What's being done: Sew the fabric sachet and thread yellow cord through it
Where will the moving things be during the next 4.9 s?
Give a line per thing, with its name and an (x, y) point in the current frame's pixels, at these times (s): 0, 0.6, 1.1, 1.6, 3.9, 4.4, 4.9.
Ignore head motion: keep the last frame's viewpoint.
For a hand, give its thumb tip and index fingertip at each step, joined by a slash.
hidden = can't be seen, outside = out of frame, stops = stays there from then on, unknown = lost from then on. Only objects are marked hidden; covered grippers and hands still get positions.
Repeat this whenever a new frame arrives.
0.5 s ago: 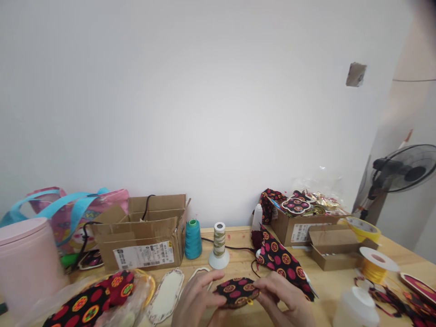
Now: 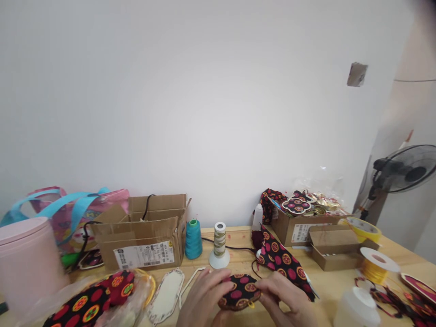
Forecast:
black patterned fabric sachet: (239, 292) (238, 283) (235, 287) (234, 287) (240, 299) stops
yellow cord: hidden hidden (248, 293) hidden outside outside outside
left hand: (231, 309)/(232, 290) (230, 301)/(234, 287) (236, 305)/(247, 297) (239, 309)/(246, 298) outside outside/(265, 326) outside
right hand: (258, 290)/(253, 291) (250, 295)/(251, 304) (251, 298)/(246, 287) (248, 295)/(244, 301) unknown

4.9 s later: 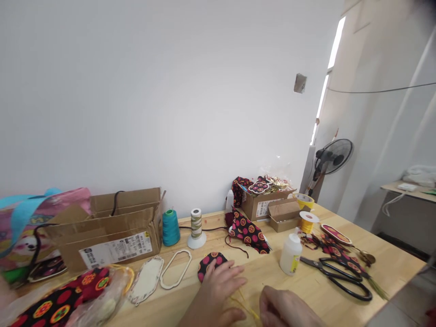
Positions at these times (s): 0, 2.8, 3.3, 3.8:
yellow cord: (247, 307) hidden (265, 252) (270, 250)

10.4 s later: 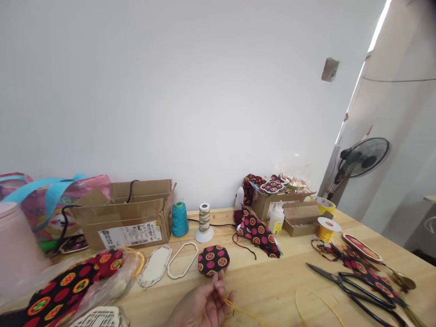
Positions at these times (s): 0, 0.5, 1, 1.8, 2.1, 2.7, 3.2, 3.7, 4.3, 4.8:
yellow cord: (255, 318) (312, 315) (297, 302) (225, 303) (223, 300) (229, 300) (227, 297) (225, 300) (233, 277) (225, 283)
left hand: (221, 278)/(220, 272) (219, 278)/(218, 271) (218, 277)/(222, 270) (225, 277)/(229, 274) (223, 281)/(224, 276) (223, 279)/(223, 276) (224, 276)/(224, 272) (221, 276)/(224, 275) (221, 276)/(221, 274) (222, 276)/(225, 277)

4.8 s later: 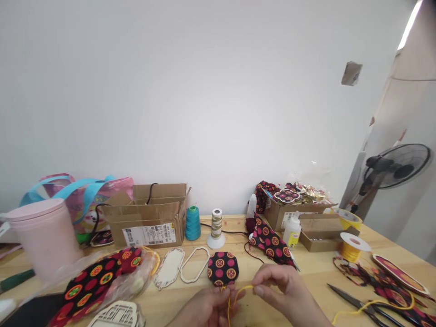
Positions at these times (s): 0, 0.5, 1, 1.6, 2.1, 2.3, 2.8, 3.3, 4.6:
black patterned fabric sachet: (223, 269) (225, 261) (224, 261) (223, 260) (223, 259) (222, 259) (223, 257) (217, 257) (219, 260)
yellow cord: (238, 292) (242, 298) (236, 292) (231, 291) (231, 292) (231, 295) (234, 292) (234, 287) (227, 293)
left hand: (235, 285)/(237, 287) (235, 280)/(239, 278) (236, 278)/(239, 278) (233, 279)/(235, 277) (236, 278)/(235, 277) (235, 277)/(233, 275) (236, 271)/(237, 268) (224, 259)/(224, 257) (229, 267)/(232, 269)
right hand: (252, 287)/(251, 290) (258, 282)/(255, 281) (235, 279)/(236, 282) (241, 277)/(240, 283) (233, 278)/(236, 286) (233, 283)/(238, 288) (234, 271)/(238, 281) (241, 259)/(243, 269) (230, 282)/(232, 291)

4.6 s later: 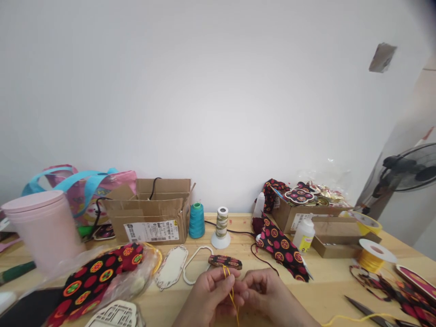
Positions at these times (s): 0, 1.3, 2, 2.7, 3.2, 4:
yellow cord: (234, 302) (235, 308) (235, 306) (233, 310) (233, 311) (235, 293)
left hand: (236, 272)/(238, 274) (243, 281)/(246, 287) (245, 284)/(244, 278) (245, 284)/(248, 285) (246, 287)/(250, 287) (237, 276)/(239, 285)
right hand: (237, 290)/(239, 299) (246, 279)/(246, 283) (239, 285)/(231, 287) (233, 286)/(227, 282) (237, 289)/(234, 291) (260, 260)/(259, 272)

